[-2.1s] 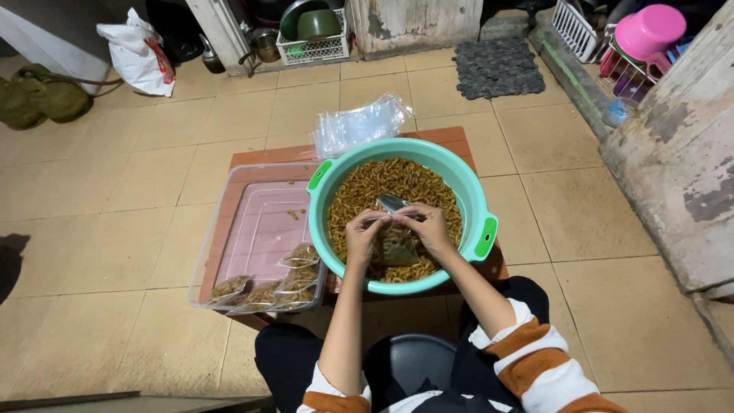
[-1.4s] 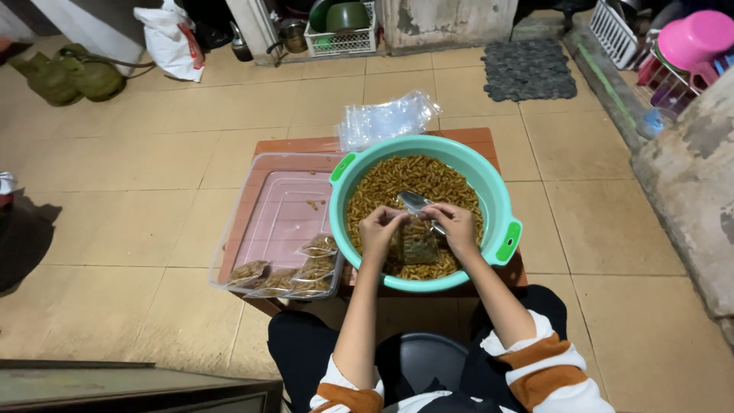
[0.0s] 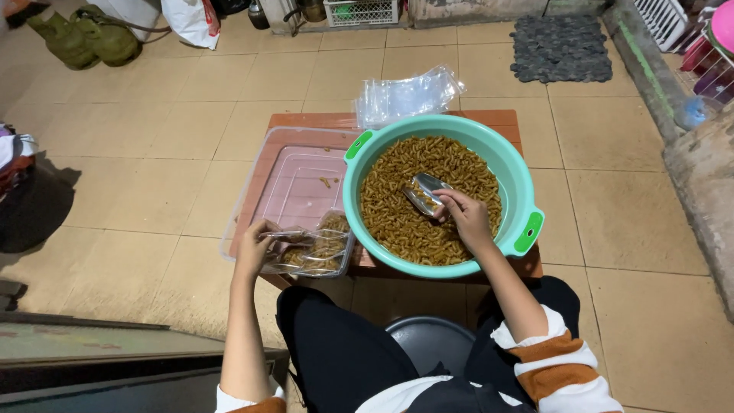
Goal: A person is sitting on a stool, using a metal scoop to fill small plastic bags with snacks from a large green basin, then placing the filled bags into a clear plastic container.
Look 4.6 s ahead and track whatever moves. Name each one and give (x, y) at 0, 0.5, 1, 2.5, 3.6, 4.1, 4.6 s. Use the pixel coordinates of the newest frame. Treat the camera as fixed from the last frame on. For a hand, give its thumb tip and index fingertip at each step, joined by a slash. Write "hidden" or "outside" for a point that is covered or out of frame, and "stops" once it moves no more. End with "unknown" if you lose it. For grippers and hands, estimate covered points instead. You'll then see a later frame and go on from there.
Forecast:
metal scoop: (429, 195) (431, 194) (434, 187) (443, 176) stops
small clear plastic snack bag: hidden hidden hidden (454, 166) (431, 181) (432, 166) (443, 163)
left hand: (278, 239)/(281, 234) (285, 252)/(290, 224) (342, 185)/(345, 165) (440, 164)/(444, 155) (428, 189)/(425, 189) (446, 194)/(440, 205) (441, 195)/(441, 203)
right hand: (442, 194)/(434, 193) (441, 195)/(433, 194) (446, 189)/(447, 190) (445, 194)/(476, 145) (427, 211)/(434, 194) (437, 186)/(450, 160) (439, 186)/(456, 154)

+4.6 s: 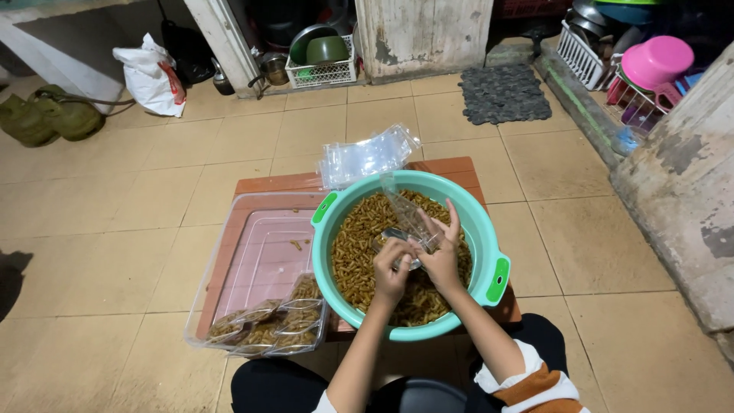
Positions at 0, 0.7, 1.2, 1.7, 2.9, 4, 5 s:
metal scoop: (401, 243) (401, 243) (401, 243) (401, 243) (399, 243) (380, 232) (424, 245)
small clear plastic snack bag: (408, 218) (365, 243) (367, 247) (375, 240) (355, 248) (366, 246) (360, 240)
left hand: (410, 251)/(412, 257) (361, 245)/(357, 214) (332, 251)/(343, 220) (347, 233)/(327, 211) (373, 244)/(346, 231) (374, 249)/(362, 225) (374, 240)/(351, 223)
right hand: (408, 239)/(419, 208) (389, 255)/(385, 232) (385, 259)/(380, 236) (393, 256)/(386, 233) (418, 266)/(425, 263) (442, 207)/(445, 214) (460, 260)/(461, 258)

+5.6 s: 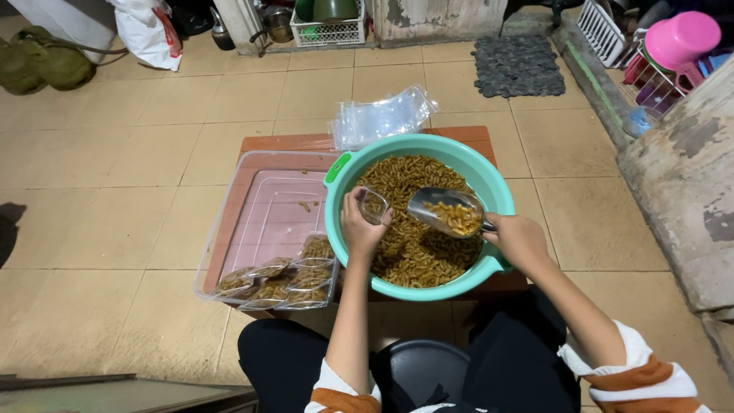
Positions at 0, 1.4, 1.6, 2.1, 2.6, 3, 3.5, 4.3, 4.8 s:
metal scoop: (448, 213) (449, 203) (438, 229) (441, 220) (449, 212) (428, 195) (403, 189) (435, 227) (433, 209)
right hand: (487, 235)/(489, 229) (498, 204)/(498, 209) (475, 229)/(474, 235) (477, 234)/(479, 232) (485, 235)/(488, 229) (478, 206)/(481, 206) (458, 180)/(456, 186) (469, 226)/(466, 233) (466, 228)/(469, 220)

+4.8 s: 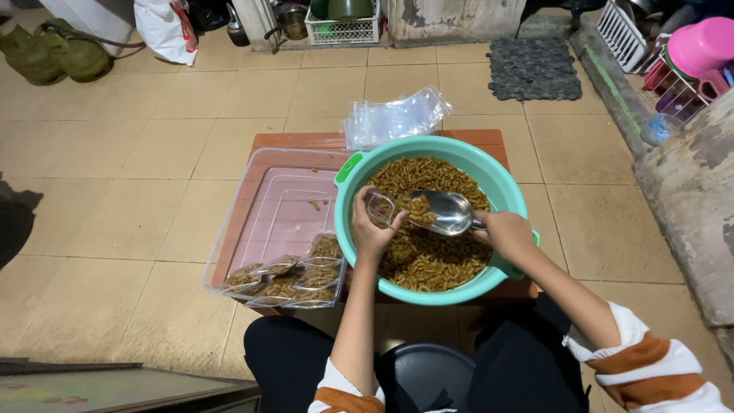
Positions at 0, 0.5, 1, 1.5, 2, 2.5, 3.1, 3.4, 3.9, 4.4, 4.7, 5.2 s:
metal scoop: (443, 213) (445, 198) (415, 198) (443, 204) (435, 241) (441, 228) (436, 205) (425, 200) (426, 199) (429, 198) (424, 197) (452, 216)
left hand: (403, 211)/(371, 188) (402, 215)/(378, 191) (404, 222)/(385, 191) (403, 216)/(387, 193) (404, 215)/(384, 192) (402, 214)/(382, 191) (401, 217)/(384, 192) (402, 219)/(384, 192) (402, 220)/(384, 192) (399, 222)/(385, 192) (401, 218)/(383, 191) (395, 205)/(377, 188)
right hand: (476, 234)/(479, 226) (489, 212)/(497, 211) (466, 188)/(464, 196) (499, 218)/(500, 220) (467, 249)/(468, 251) (471, 249)/(472, 242) (484, 222)/(487, 220) (477, 215)/(480, 209) (480, 213)/(481, 201) (486, 204)/(488, 205) (485, 195)/(481, 204) (504, 218)/(501, 224)

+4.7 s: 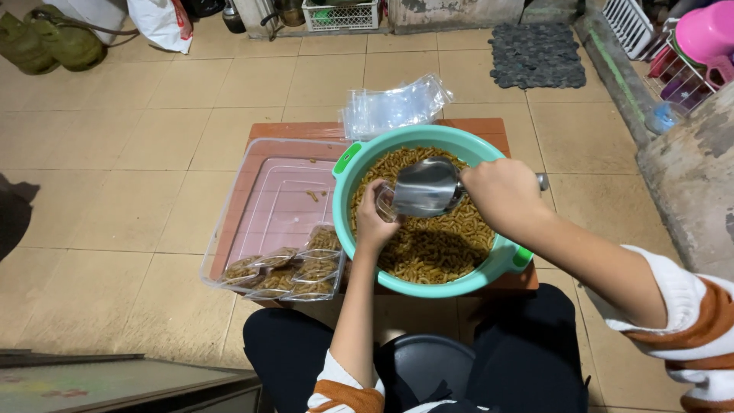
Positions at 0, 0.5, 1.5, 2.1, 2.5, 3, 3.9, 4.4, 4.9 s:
metal scoop: (428, 188) (456, 207) (429, 194) (420, 185) (431, 163) (448, 209) (451, 185) (417, 182) (461, 184)
left hand: (404, 210)/(387, 181) (398, 196)/(379, 179) (398, 202)/(369, 178) (404, 211)/(386, 176) (402, 206)/(382, 176) (403, 205)/(381, 174) (401, 205)/(381, 174) (403, 207)/(384, 174) (408, 207)/(386, 176)
right hand: (491, 185)/(487, 194) (509, 209)/(507, 215) (462, 218)/(462, 210) (476, 183)/(483, 188) (494, 171)/(493, 179) (486, 213)/(484, 216) (492, 207)/(495, 207) (471, 173)/(469, 185) (501, 181)/(499, 188)

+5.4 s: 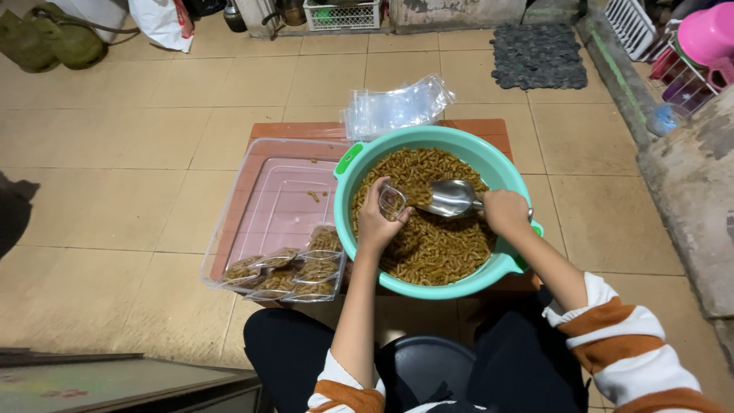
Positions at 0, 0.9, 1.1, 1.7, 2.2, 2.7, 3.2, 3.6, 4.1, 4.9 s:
metal scoop: (447, 198) (426, 180) (416, 182) (455, 203) (455, 203) (445, 192) (412, 184) (445, 179) (442, 216) (435, 182)
right hand: (487, 212)/(491, 212) (482, 175)/(486, 176) (469, 170)/(471, 179) (493, 203)/(490, 209) (492, 223)/(492, 217) (485, 212)/(486, 209) (462, 173)/(458, 181) (484, 201)/(485, 193) (478, 227)/(481, 226) (483, 200)/(485, 196)

